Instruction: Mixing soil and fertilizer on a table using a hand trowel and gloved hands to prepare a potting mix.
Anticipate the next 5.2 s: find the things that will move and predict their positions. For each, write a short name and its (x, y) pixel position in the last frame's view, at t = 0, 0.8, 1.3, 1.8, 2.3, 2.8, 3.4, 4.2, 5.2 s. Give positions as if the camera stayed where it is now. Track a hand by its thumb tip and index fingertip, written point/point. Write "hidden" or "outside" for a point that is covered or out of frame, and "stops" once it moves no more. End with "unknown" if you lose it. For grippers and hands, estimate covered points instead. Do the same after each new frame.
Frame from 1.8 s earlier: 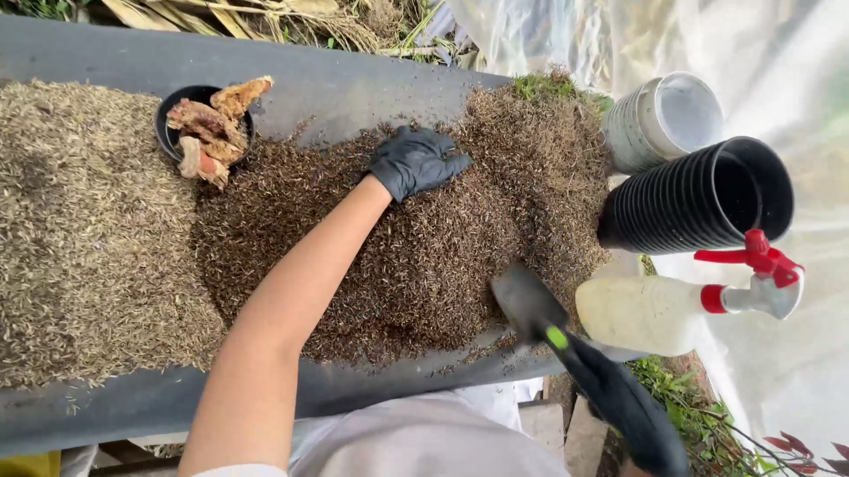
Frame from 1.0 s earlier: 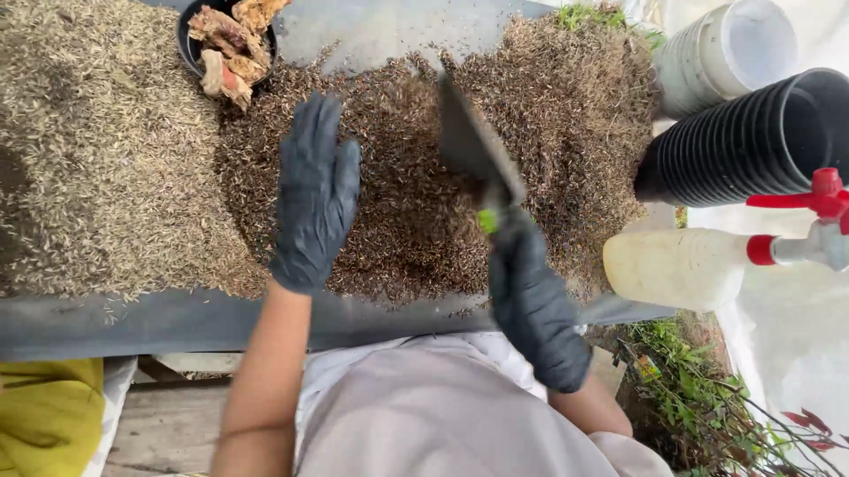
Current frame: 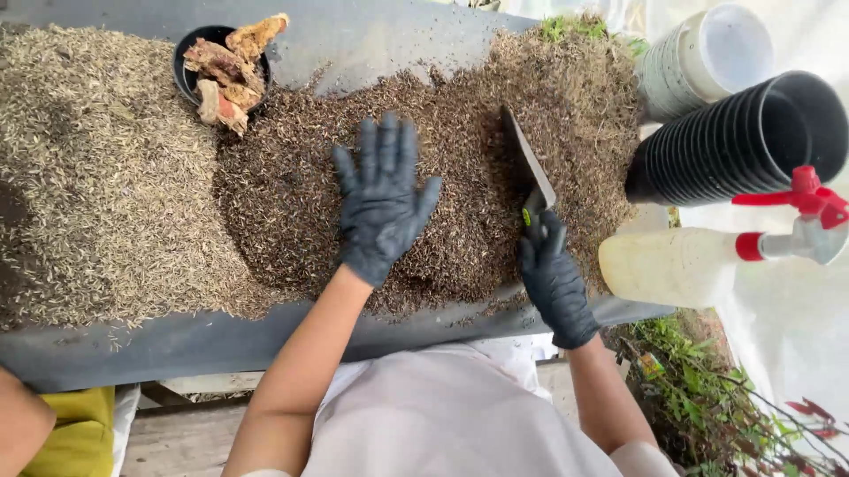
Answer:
dark hand trowel with green-accented handle: (533, 179) (431, 161) (434, 214) (535, 231) (614, 319) (508, 259) (573, 159) (530, 186) (532, 225)
reddish-tan husk chunk: (222, 107) (222, 107) (222, 107) (222, 107) (222, 107) (176, 126) (184, 62) (188, 75) (188, 75)
left hand: (433, 177)/(401, 118) (340, 226)/(304, 177) (388, 235)/(350, 182) (457, 269)/(481, 230) (295, 193)/(270, 150) (185, 142)/(162, 128) (194, 82)/(183, 77) (430, 219)/(408, 166) (423, 224)/(396, 171)
right hand: (529, 241)/(545, 226) (454, 227)/(459, 183) (462, 273)/(462, 235) (530, 294)/(550, 266) (641, 359)/(638, 322) (521, 293)/(507, 258) (569, 227)/(585, 192) (538, 252)/(539, 211) (559, 257)/(544, 236)

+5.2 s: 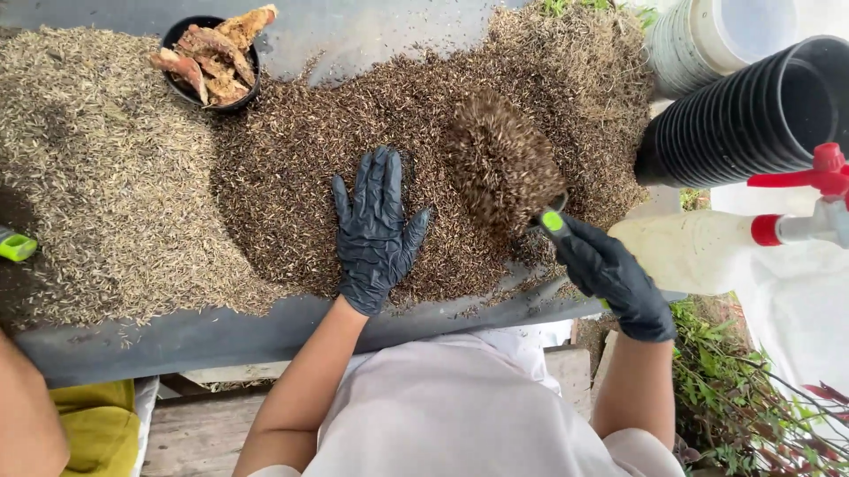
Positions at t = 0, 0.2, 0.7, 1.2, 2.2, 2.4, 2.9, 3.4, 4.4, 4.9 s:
dark hand trowel with green-accented handle: (541, 209) (533, 193) (454, 42) (439, 10) (587, 169) (612, 170) (565, 161) (501, 202) (446, 214) (485, 123)
left hand: (427, 211)/(398, 158) (421, 214)/(384, 159) (410, 211)/(373, 158) (403, 217)/(353, 170) (502, 161)/(470, 95) (557, 169)/(547, 106) (422, 175)/(402, 120) (424, 171)/(404, 119) (398, 200)/(354, 149) (405, 142)/(374, 85)
right hand: (569, 242)/(554, 220) (551, 223)/(547, 188) (474, 56)/(491, 77) (459, 24)/(502, 44) (581, 221)/(585, 214) (594, 227)/(604, 223) (553, 224)/(569, 203) (512, 257)/(525, 234) (471, 266)/(479, 233) (504, 179)/(511, 143)

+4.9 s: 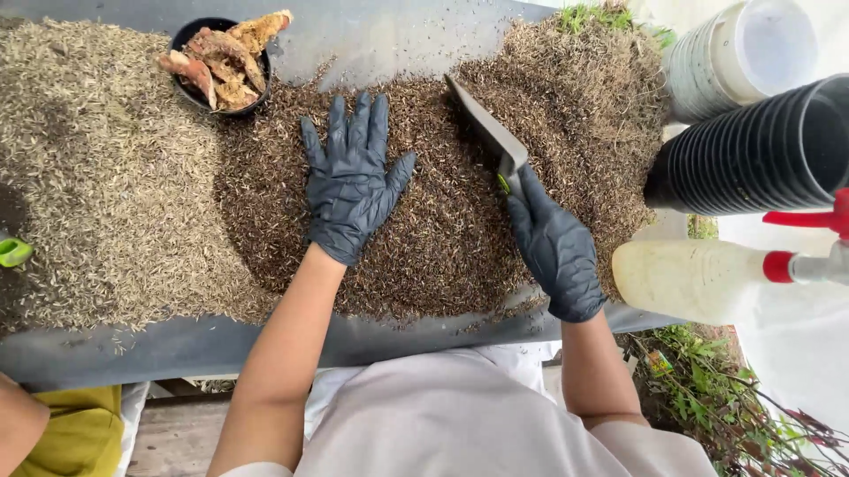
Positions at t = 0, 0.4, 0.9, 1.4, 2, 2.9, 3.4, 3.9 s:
dark hand trowel with green-accented handle: (496, 140) (487, 110) (494, 185) (590, 334) (514, 254) (550, 313) (482, 261) (569, 136)
left hand: (413, 155)/(384, 96) (415, 155)/(383, 97) (439, 196)/(396, 136) (497, 253)/(484, 199) (471, 261)/(456, 194) (454, 241)/(445, 185) (444, 228)/(429, 172) (420, 232)/(383, 171)
right hand: (512, 198)/(521, 161) (515, 183)/(518, 141) (521, 243)/(519, 213) (627, 392)/(614, 362) (541, 294)/(519, 261) (582, 356)/(569, 335) (491, 291)/(481, 259) (569, 219)/(592, 183)

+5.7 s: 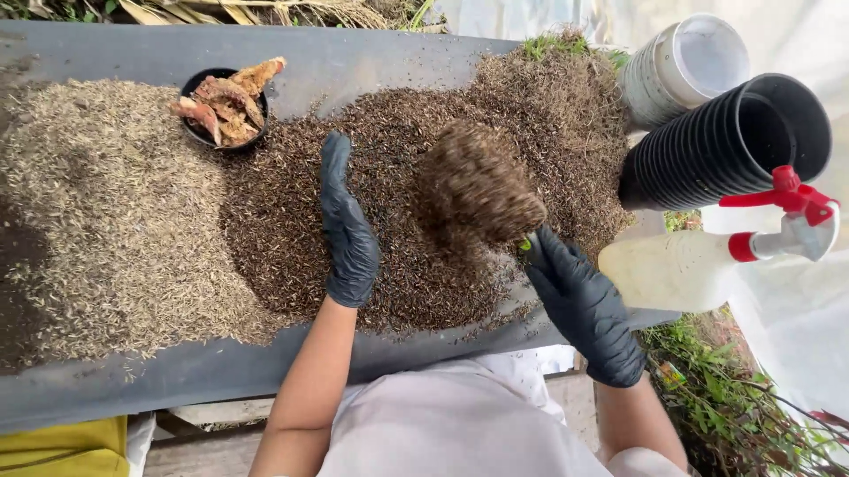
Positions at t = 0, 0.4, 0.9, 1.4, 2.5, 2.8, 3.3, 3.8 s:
dark hand trowel with green-accented handle: (520, 233) (453, 82) (449, 100) (376, 125) (546, 186) (493, 224) (514, 199) (502, 200)
left hand: (351, 183)/(340, 143) (394, 198)/(350, 147) (368, 196)/(321, 150) (360, 195)/(307, 148) (486, 213)/(451, 149) (368, 205)/(354, 160) (373, 200)/(363, 159) (382, 198)/(369, 160)
right hand: (536, 267)/(543, 229) (475, 115)/(479, 105) (484, 111)/(492, 102) (386, 135)/(402, 138) (520, 261)/(544, 231) (478, 290)/(487, 263) (510, 271)/(521, 236) (512, 264)/(526, 225)

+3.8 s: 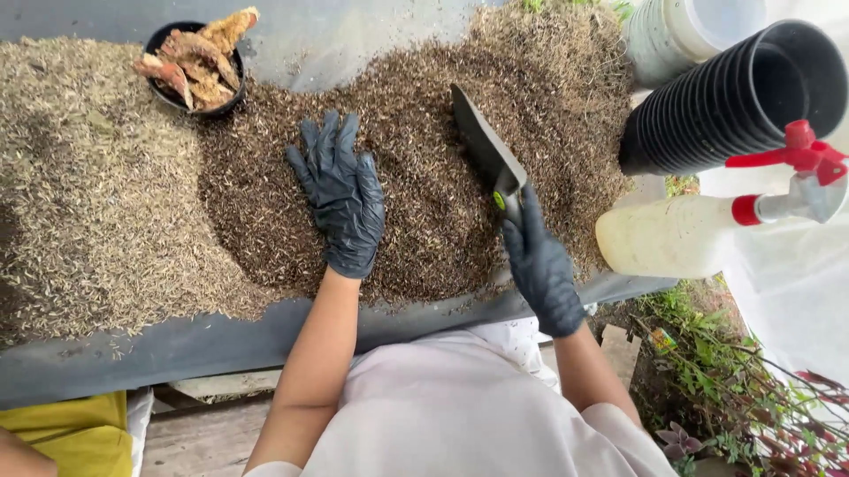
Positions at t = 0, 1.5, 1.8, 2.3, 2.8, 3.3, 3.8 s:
dark hand trowel with green-accented handle: (496, 156) (463, 203) (443, 178) (428, 191) (437, 197) (423, 216) (581, 314)
left hand: (367, 154)/(352, 112) (351, 162)/(334, 115) (340, 164)/(310, 118) (328, 166)/(296, 114) (314, 170)/(277, 123) (341, 151)/(294, 114) (447, 199)/(433, 149)
right hand: (506, 225)/(521, 184) (492, 261)/(497, 232) (476, 241)/(478, 211) (463, 243)/(465, 209) (484, 253)/(487, 212) (486, 271)/(491, 240) (640, 360)/(618, 333)

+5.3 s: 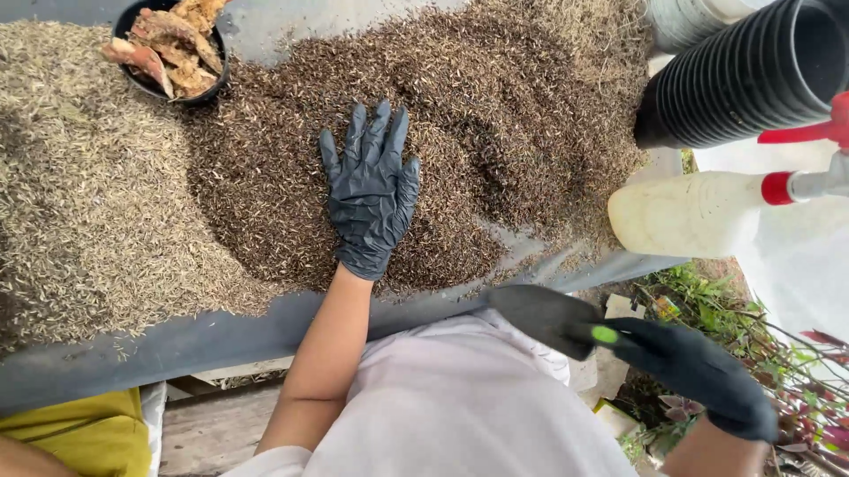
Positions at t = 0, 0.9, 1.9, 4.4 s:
dark hand trowel with green-accented handle: (564, 325) (514, 197) (545, 203) (449, 155)
left hand: (415, 164)/(404, 111) (387, 162)/(371, 111) (421, 158)/(414, 102) (296, 120)/(295, 76)
right hand: (610, 345)/(595, 320) (547, 229)/(550, 188) (541, 216)/(550, 191) (484, 201)/(490, 181)

